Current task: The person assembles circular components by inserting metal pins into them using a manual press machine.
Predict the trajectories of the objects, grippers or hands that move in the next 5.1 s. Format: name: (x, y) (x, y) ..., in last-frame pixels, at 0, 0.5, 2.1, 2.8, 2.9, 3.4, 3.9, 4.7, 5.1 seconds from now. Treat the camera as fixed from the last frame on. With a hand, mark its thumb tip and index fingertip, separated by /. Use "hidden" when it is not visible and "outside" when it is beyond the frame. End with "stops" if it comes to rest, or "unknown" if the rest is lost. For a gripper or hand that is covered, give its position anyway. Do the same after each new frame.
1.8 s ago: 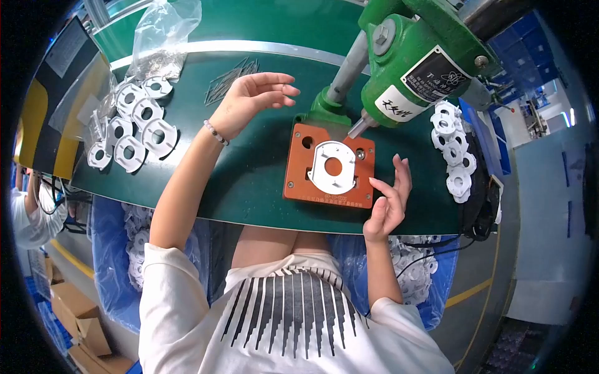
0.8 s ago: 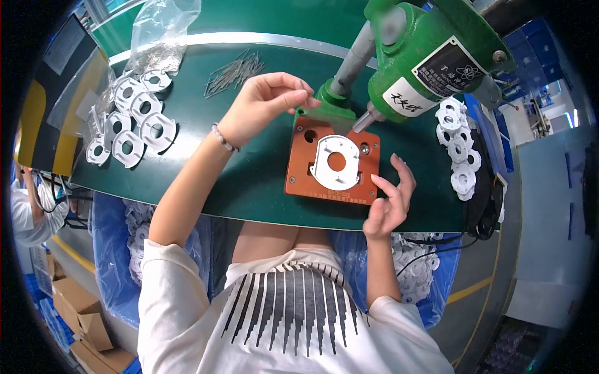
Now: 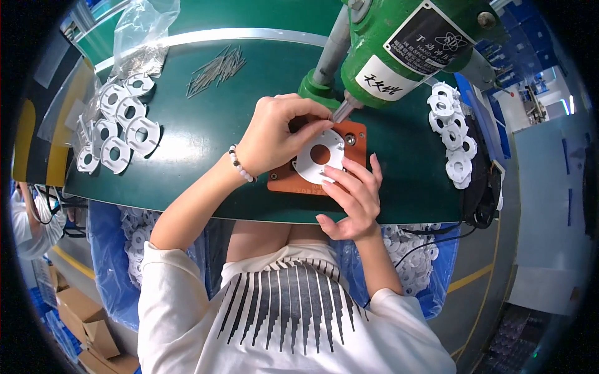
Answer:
white plastic ring component: (459, 168) (459, 168) (459, 168) (459, 168) (459, 168) (459, 168) (457, 166) (363, 184) (363, 173)
left hand: (326, 125)/(324, 118) (325, 130)/(323, 120) (299, 121)/(319, 118) (329, 158)/(333, 132) (329, 158)/(336, 130) (106, 89)/(99, 75) (118, 62)/(115, 48) (252, 91)/(256, 77) (248, 84)/(247, 74)

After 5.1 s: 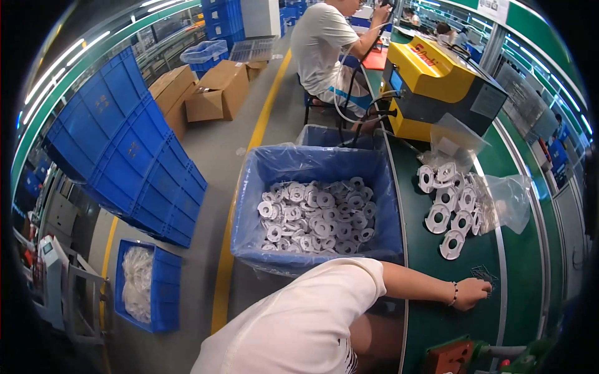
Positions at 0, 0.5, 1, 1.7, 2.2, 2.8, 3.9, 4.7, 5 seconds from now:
white plastic ring component: outside outside (451, 356) (452, 368) stops
left hand: (473, 302)/(479, 299) (472, 307)/(482, 305) (465, 277)/(476, 281) (469, 292)/(476, 294) (471, 293)/(478, 294) (478, 274)/(483, 274) (475, 276)/(480, 270) (474, 282)/(474, 277) (475, 277)/(475, 271)
right hand: outside outside (434, 349)/(444, 357) (433, 369)/(451, 371) (435, 372)/(453, 366) (436, 373)/(455, 365) outside unknown

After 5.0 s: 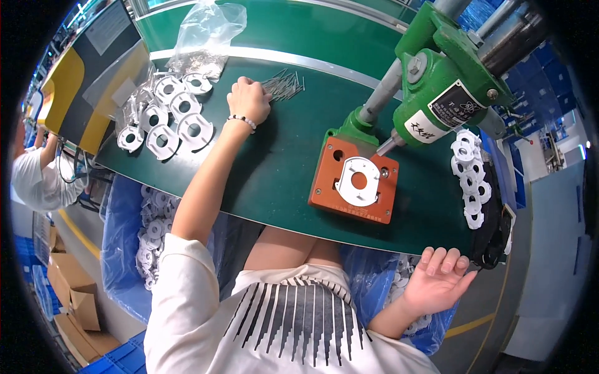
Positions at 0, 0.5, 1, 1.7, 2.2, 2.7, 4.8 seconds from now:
thin metal pin: (267, 94) (264, 94) (309, 93) (368, 157) (368, 159) (367, 160) hidden
left hand: (268, 97)/(261, 96) (263, 99)/(259, 93) (307, 98)/(313, 97) (362, 159)/(359, 152) (362, 163)/(360, 156) (361, 163)/(361, 155) (359, 138)/(364, 135)
right hand: (477, 273)/(459, 268) (465, 268)/(444, 265) (356, 230)/(366, 208) (352, 213)/(359, 202) stops

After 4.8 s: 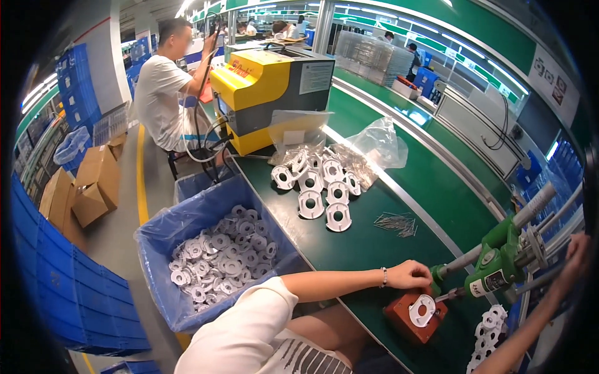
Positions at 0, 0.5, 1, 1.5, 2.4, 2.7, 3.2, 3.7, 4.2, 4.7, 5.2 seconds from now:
white plastic ring component: (422, 310) (422, 310) (422, 310) (418, 307) (422, 316) (372, 314) (371, 278) (315, 179) stops
white plastic ring component: hidden hidden hidden hidden hidden hidden hidden hidden (482, 338) (476, 353) (455, 334)
left hand: (426, 279)/(429, 279) (418, 285)/(417, 284) (416, 282)/(414, 280) (415, 281)/(412, 281) (416, 248)/(414, 253) (400, 212)/(396, 239) (404, 213)/(417, 232) (390, 233)/(398, 227) (390, 233)/(397, 227) (387, 241)/(399, 219) (388, 245)/(399, 221)
right hand: (578, 242)/(577, 234) (490, 279)/(482, 277) (409, 325)/(449, 301) (409, 324)/(429, 302) (412, 326)/(431, 306) (364, 318)/(390, 297) (366, 280)/(390, 256) (313, 200)/(364, 167) (443, 339)/(452, 334) (466, 353)/(487, 352) (440, 340)/(467, 333)

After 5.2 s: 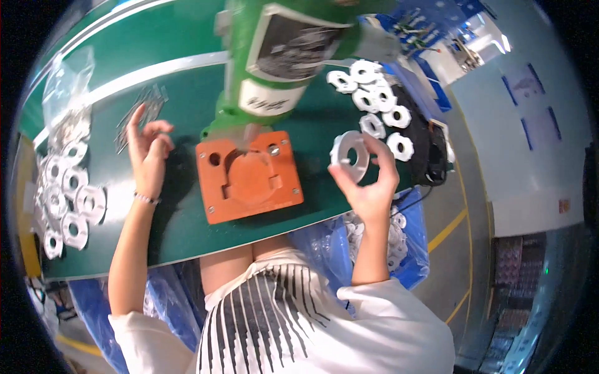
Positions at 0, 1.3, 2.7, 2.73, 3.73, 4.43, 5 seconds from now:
white plastic ring component: (350, 157) (246, 176) stops
thin metal pin: hidden hidden (198, 118) (204, 114) (255, 139) (258, 142) (252, 146)
left hand: (160, 138)/(146, 103) (172, 133)/(173, 107) (189, 126)/(199, 111) (194, 125)/(204, 111) (248, 144)/(251, 131) (252, 150)/(249, 144) (251, 157)/(246, 138)
right hand: (336, 167)/(365, 135) (268, 197)/(263, 173) (299, 167)/(289, 159) (299, 173)/(289, 160) (275, 229)/(262, 182) (271, 224)/(261, 181) (281, 221)/(265, 188)

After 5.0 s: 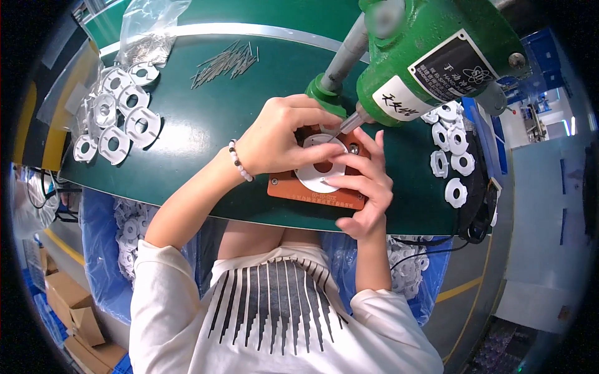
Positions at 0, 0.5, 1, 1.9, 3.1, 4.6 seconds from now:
left hand: (330, 146)/(332, 126) (314, 121)/(326, 119) (315, 119)/(327, 121) (319, 122)/(328, 127) (329, 147)/(333, 132) (177, 45)/(160, 10)
right hand: (339, 217)/(331, 180) (488, 26)/(460, 15) unknown

